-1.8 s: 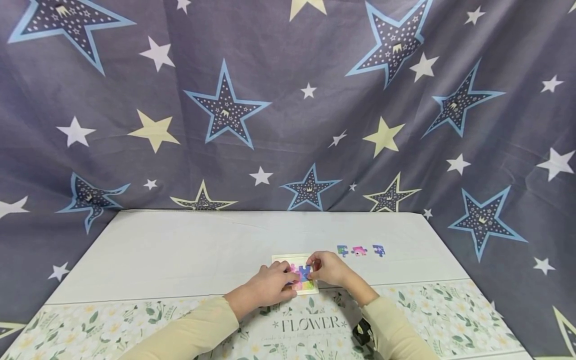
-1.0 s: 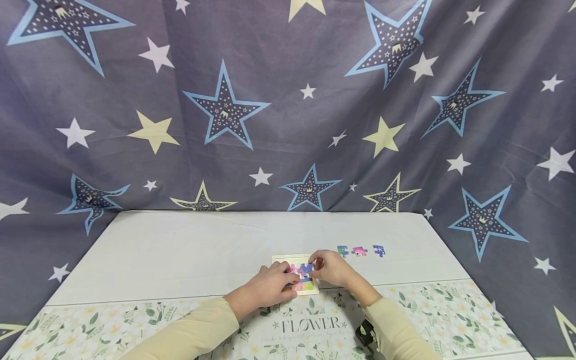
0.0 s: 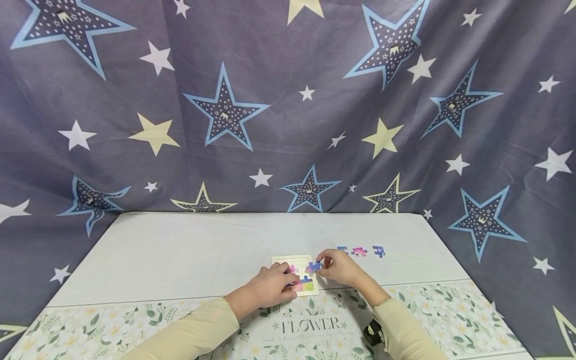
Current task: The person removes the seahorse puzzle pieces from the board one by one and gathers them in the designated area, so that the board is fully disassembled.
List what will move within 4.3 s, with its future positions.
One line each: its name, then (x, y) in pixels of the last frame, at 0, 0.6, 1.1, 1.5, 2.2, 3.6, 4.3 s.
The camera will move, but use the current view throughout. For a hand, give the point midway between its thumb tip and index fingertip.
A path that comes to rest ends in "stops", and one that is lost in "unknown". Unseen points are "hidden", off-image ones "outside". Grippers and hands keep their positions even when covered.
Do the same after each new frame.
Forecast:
blue and purple puzzle piece: (314, 267) (322, 266) (332, 266) (337, 266) (349, 266) (378, 264) (384, 264)
right hand: (311, 266) (320, 266) (328, 266) (335, 265) (346, 264) (375, 263) (380, 264)

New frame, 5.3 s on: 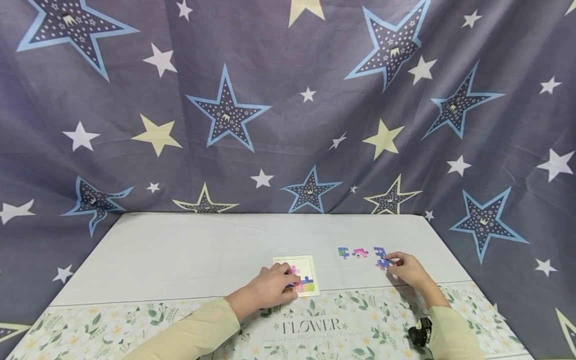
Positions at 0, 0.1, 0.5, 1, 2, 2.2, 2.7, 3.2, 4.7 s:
left hand: (294, 286) (294, 286) (294, 286) (294, 286) (294, 286) (294, 286) (294, 286) (294, 286) (281, 281)
right hand: (380, 263) (380, 263) (380, 263) (380, 263) (381, 263) (381, 263) (381, 263) (378, 260) (331, 261)

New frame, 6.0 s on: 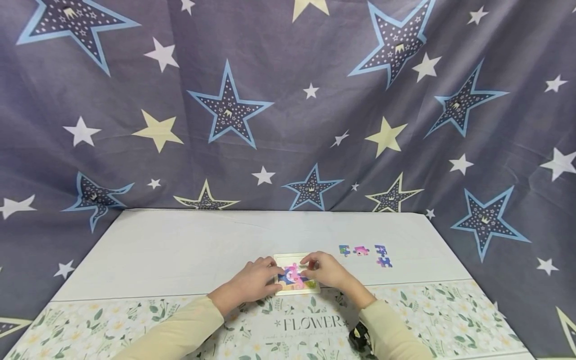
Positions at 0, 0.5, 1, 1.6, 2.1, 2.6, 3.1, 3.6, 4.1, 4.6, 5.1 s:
pink puzzle piece: (294, 273) (294, 273) (294, 273) (295, 273) (295, 272) (296, 270) (296, 270) (296, 268) (302, 267) (310, 267) (320, 268)
right hand: (296, 268) (293, 270) (293, 271) (294, 271) (294, 271) (294, 270) (293, 270) (295, 267) (301, 267) (309, 268) (318, 269)

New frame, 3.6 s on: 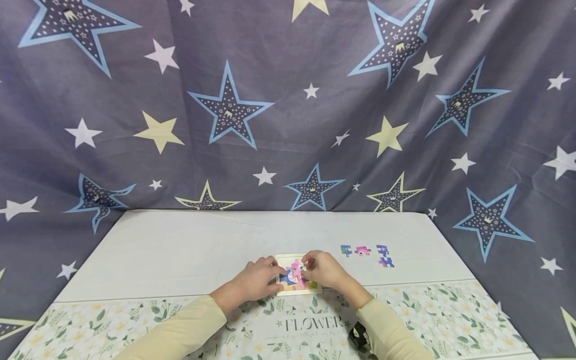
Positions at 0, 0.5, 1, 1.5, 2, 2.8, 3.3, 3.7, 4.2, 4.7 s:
pink puzzle piece: (297, 268) (303, 268) (311, 267) (321, 268) (330, 268) (342, 268) (350, 267) (356, 266) (363, 266) (367, 264)
right hand: (296, 268) (302, 267) (310, 268) (319, 269) (327, 269) (340, 267) (349, 267) (355, 268) (362, 266) (365, 264)

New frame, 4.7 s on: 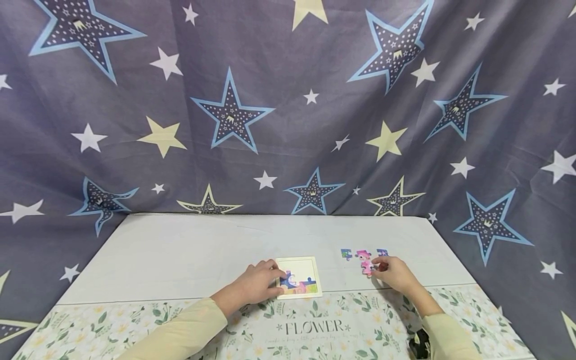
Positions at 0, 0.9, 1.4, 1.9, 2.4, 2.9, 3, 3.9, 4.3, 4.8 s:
right hand: (365, 267) (366, 267) (366, 266) (366, 266) (365, 267) (366, 267) (365, 267) (357, 264) (348, 263) (327, 265)

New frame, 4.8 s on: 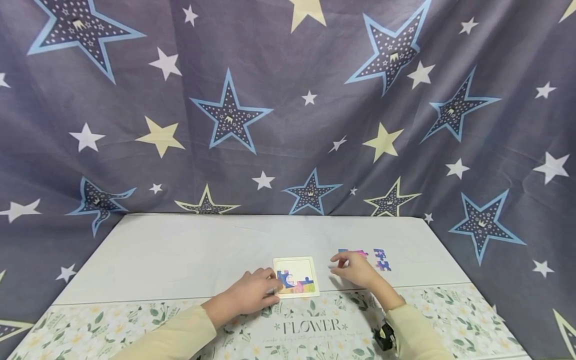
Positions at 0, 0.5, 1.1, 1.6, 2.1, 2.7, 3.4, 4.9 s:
right hand: (325, 265) (306, 269) (290, 271) (281, 274) stops

